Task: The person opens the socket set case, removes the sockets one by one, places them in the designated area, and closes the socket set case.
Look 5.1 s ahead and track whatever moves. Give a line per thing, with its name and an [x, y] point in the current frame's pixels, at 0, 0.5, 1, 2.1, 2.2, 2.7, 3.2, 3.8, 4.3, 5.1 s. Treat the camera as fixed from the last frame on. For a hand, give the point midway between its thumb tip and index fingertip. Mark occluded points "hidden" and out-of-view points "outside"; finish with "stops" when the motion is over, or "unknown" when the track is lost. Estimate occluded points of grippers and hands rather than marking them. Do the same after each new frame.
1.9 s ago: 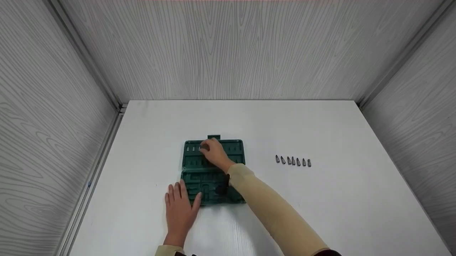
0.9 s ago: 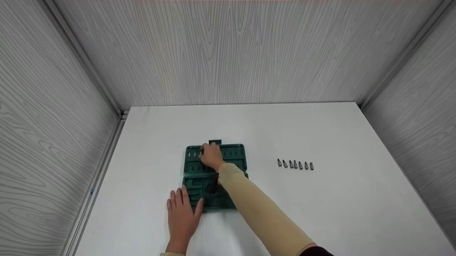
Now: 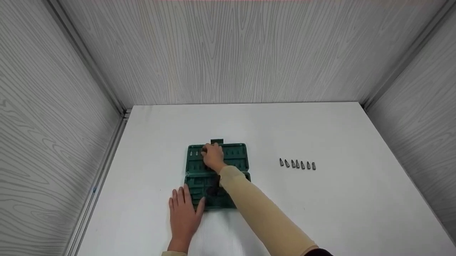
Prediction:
small metal bit socket: [203, 151] [204, 149] [216, 150] [259, 162] [265, 163] [302, 164] [325, 164] [322, 166] stops
right hand: [200, 147] [201, 148] [212, 149] [254, 161] [260, 162] [297, 163] [320, 161] [317, 164] [317, 162] [314, 168]

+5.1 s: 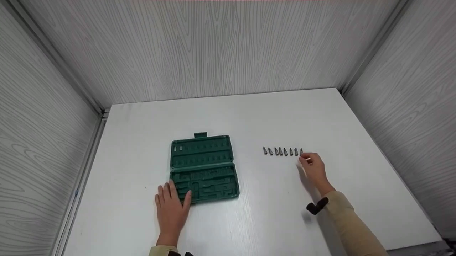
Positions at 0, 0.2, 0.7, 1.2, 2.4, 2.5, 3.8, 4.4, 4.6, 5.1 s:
right hand: [296, 154] [288, 154] [264, 155] [240, 155] [190, 148] [188, 147] [178, 143] [177, 144] [177, 143] [179, 140]

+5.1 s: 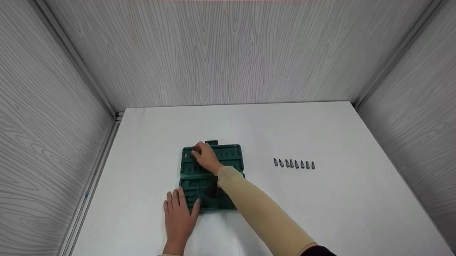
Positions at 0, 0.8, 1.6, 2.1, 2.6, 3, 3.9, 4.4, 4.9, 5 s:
small metal bit socket: [194, 149] [214, 155] [245, 162] [271, 164] [300, 163] [324, 161] [322, 164] stops
right hand: [190, 147] [210, 153] [240, 160] [265, 163] [294, 160] [317, 158] stops

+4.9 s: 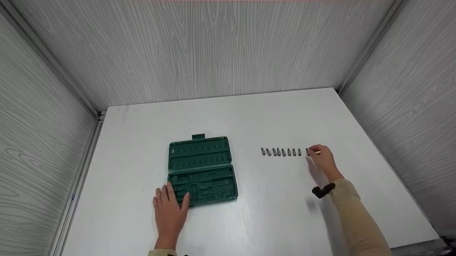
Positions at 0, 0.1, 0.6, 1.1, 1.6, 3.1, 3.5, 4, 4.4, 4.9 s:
right hand: [306, 147] [304, 147] [282, 150] [262, 152] [245, 154] [190, 155] [181, 150] [170, 146] stops

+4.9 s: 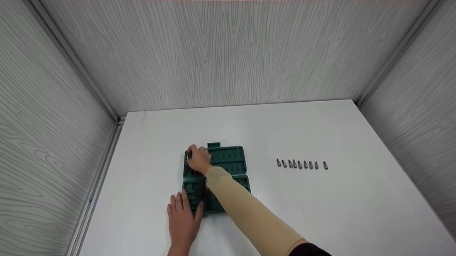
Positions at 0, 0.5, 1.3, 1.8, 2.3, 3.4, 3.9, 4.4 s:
small metal bit socket: [189, 155] [189, 154] [195, 152] [218, 156] [238, 159] [310, 168] [340, 164] [336, 164]
right hand: [185, 152] [185, 153] [191, 151] [214, 154] [234, 157] [304, 165] [333, 162] [331, 163]

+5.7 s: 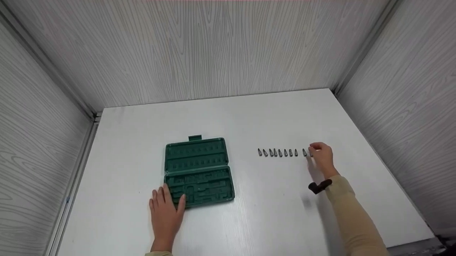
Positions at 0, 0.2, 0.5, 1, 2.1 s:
right hand: [306, 143] [297, 140] [285, 140] [248, 141] [223, 132]

